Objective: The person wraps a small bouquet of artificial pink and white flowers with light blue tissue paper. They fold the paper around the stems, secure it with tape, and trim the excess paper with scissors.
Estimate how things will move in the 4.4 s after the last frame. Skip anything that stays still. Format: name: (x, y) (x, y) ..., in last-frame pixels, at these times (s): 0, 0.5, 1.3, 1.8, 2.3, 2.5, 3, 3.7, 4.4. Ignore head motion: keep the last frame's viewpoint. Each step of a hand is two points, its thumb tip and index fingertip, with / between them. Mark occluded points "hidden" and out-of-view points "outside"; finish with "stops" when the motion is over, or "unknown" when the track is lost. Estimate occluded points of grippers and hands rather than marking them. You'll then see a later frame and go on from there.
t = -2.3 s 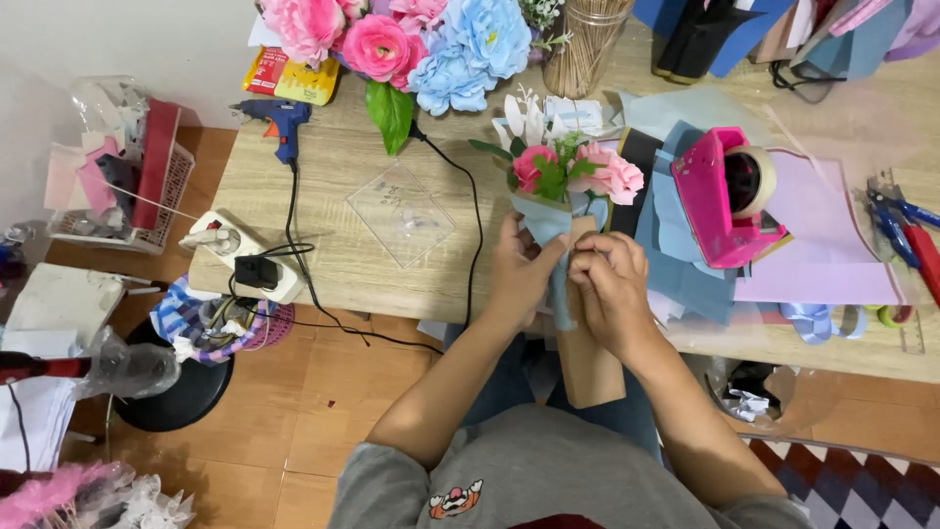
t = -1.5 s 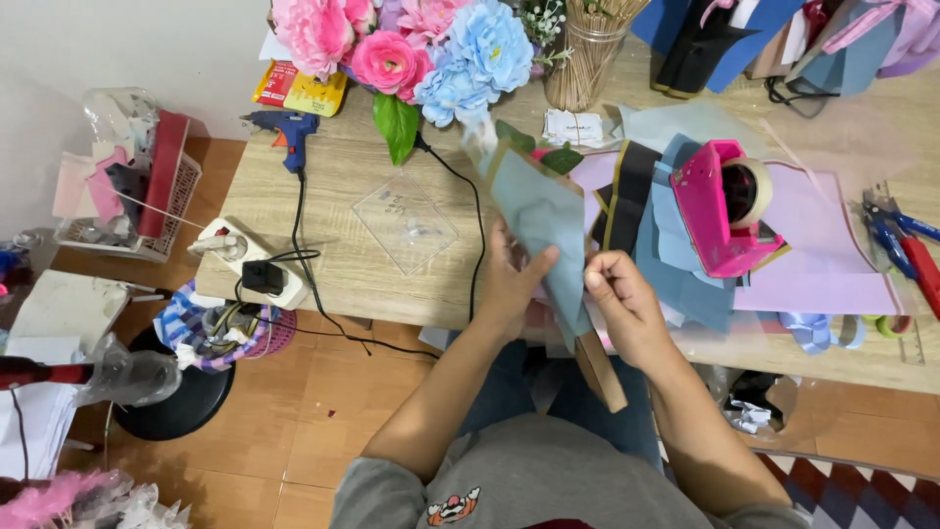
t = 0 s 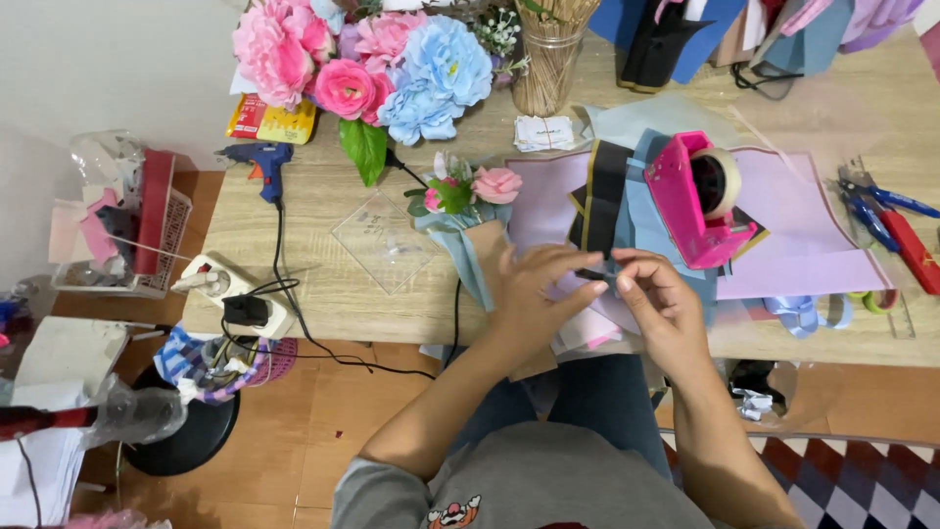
small flower bouquet with cardboard base: (485, 250) (485, 250) (485, 250) (494, 253) (577, 246) (579, 241) (563, 244) (512, 234) (528, 220)
light blue wrapping sheet with gold edge: (458, 253) (458, 253) (458, 253) (469, 238) (491, 233) (476, 231) (455, 234) (405, 218) (488, 226)
left hand: (602, 289)/(600, 258) (541, 291)/(540, 291) (396, 241)/(370, 228) (479, 257)/(472, 274) (473, 255)/(481, 267) (451, 253)/(463, 261) (427, 260)/(440, 264) (386, 255)/(393, 250) (472, 260)/(490, 252)
right hand: (622, 278)/(620, 281) (606, 285)/(607, 256) (618, 289)/(616, 274) (488, 332)/(516, 254) (563, 307)/(571, 255) (577, 310)/(574, 259) (583, 314)/(566, 265) (528, 277)/(564, 219) (568, 275)/(570, 248)

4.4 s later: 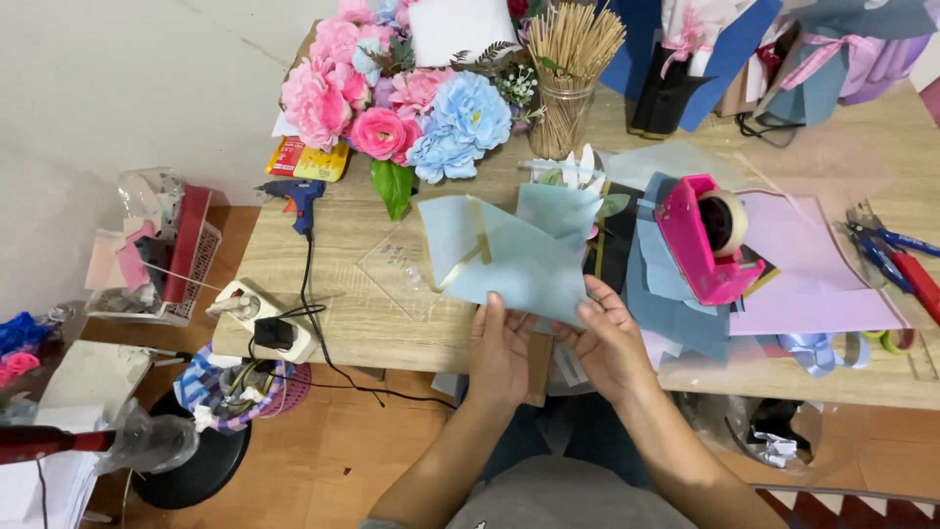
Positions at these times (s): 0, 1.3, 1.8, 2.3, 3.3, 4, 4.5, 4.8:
light blue wrapping sheet with gold edge: (507, 259) (613, 292) (584, 260) (600, 307) (647, 280) (592, 298) (629, 323) (648, 335)
left hand: (492, 289)/(509, 282) (575, 283)/(577, 274) (583, 291)/(585, 295) (477, 290)/(481, 292) (449, 277)/(414, 255) (576, 305)/(583, 284) (608, 326)/(631, 305) (605, 408)/(639, 319)
right hand: (583, 306)/(585, 281) (622, 312)/(633, 300) (606, 309)/(611, 308) (645, 302)/(650, 305) (696, 280)/(699, 284) (636, 322)/(656, 298) (623, 333)/(636, 319) (649, 335)/(647, 329)

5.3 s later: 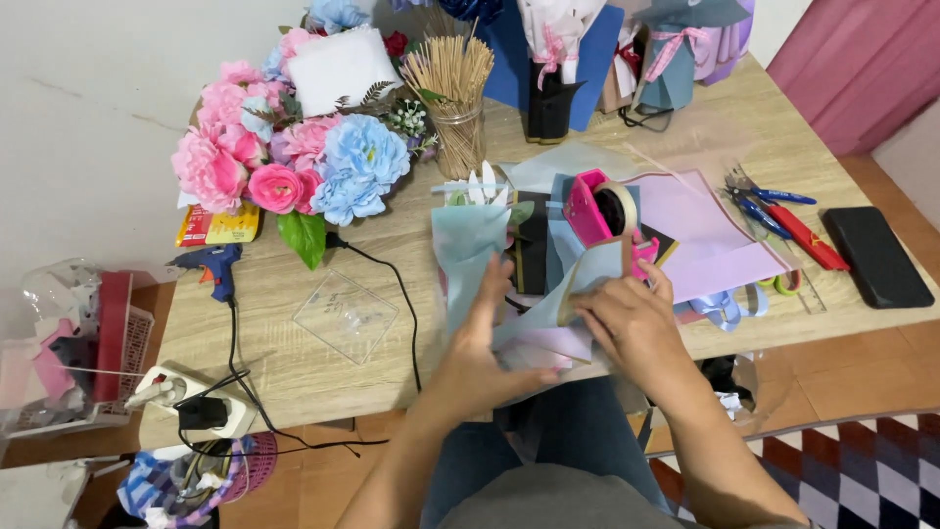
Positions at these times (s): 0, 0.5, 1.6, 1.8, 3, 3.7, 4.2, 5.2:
light blue wrapping sheet with gold edge: (558, 306) (549, 289) (522, 329) (518, 333) (564, 381) (572, 408) (579, 417) (545, 334)
left hand: (565, 390)/(489, 258) (528, 308)/(505, 260) (498, 291)/(473, 250) (491, 291)/(462, 249) (532, 305)/(522, 284) (535, 312)/(539, 313) (518, 330)/(520, 328) (360, 324)/(352, 315)
right hand: (572, 310)/(573, 308) (537, 328)/(546, 328) (542, 340)/(552, 344) (566, 325)/(570, 323) (548, 296)/(547, 296) (543, 309)/(542, 317) (536, 310)/(536, 317) (583, 266)/(582, 271)

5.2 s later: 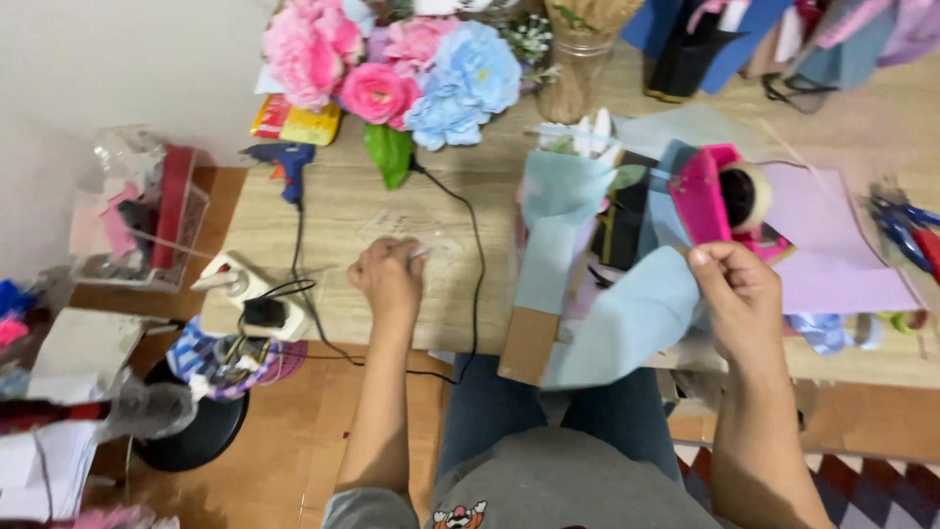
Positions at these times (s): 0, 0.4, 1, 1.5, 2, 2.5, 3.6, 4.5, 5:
light blue wrapping sheet with gold edge: (629, 316) (693, 284) (683, 323) (695, 316) (663, 307) (672, 231) (725, 243) stops
pink tape dispenser with tape roll: (723, 198) (723, 198) (723, 198) (723, 198) (723, 198) (723, 198) (895, 184) (762, 220) (762, 220)
left hand: (424, 258)/(418, 246) (504, 261)/(476, 217) (608, 276)/(606, 261) (607, 285)/(612, 263) (547, 256)/(590, 255) (552, 236)/(538, 171) (664, 228)/(628, 189) (560, 264)/(524, 228) (556, 295)/(492, 223)
right hand: (695, 254)/(692, 258) (744, 233)/(731, 229) (633, 400)/(630, 336) (722, 291)/(733, 277) (674, 365)/(655, 374) (736, 271)/(818, 229) (871, 251)/outside (774, 279)/(839, 257) (687, 293)/(696, 278)

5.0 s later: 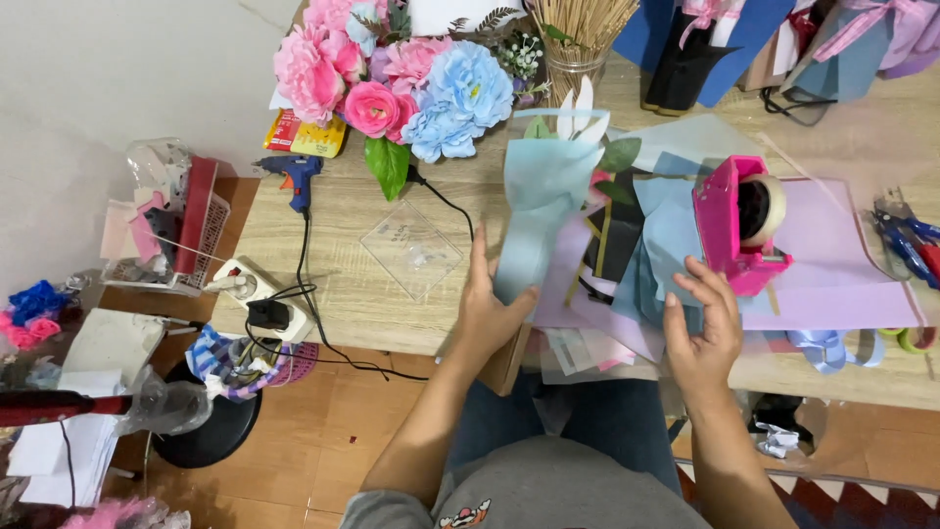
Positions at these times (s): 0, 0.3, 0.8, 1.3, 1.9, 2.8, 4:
small flower bouquet with cardboard base: (532, 238) (560, 248) (590, 265) (595, 281) (599, 279) (591, 279) (582, 285)
left hand: (538, 293)/(479, 223) (517, 289)/(570, 285) (590, 317)/(575, 257) (587, 328)/(577, 274) (599, 327)/(585, 275) (595, 323)/(577, 273) (584, 326)/(575, 282)
right hand: (668, 293)/(676, 279) (615, 300)/(620, 276) (606, 305)/(644, 265) (613, 302)/(617, 291) (625, 289)/(627, 293) (610, 303)/(613, 286) (609, 303)/(607, 288)

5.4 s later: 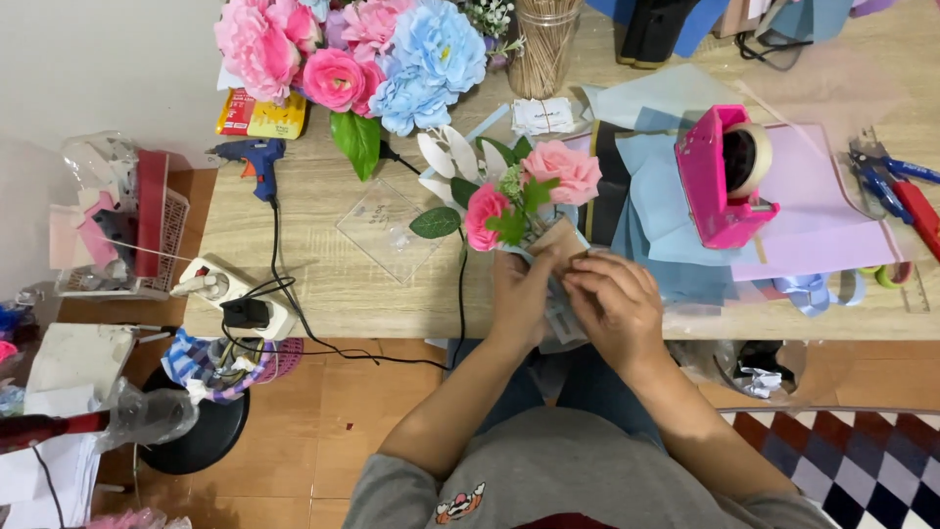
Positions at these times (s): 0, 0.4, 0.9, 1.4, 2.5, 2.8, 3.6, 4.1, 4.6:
small flower bouquet with cardboard base: (540, 235) (543, 230) (558, 245) (566, 241) (535, 234) (535, 234) (546, 234) (567, 227) (571, 220)
left hand: (559, 245)/(527, 212) (549, 235)/(541, 208) (544, 240)/(541, 221) (547, 222)/(546, 220) (478, 260)/(474, 249) (398, 237)/(397, 233) (560, 292)/(531, 227) (561, 288)/(546, 229) (571, 288)/(536, 230)
right hand: (562, 276)/(566, 276) (562, 285)/(563, 282) (572, 287)/(572, 283) (588, 309)/(592, 300) (573, 287)/(566, 255) (586, 284)/(577, 260) (580, 261)/(575, 230) (582, 253)/(582, 233) (567, 266)/(592, 225)

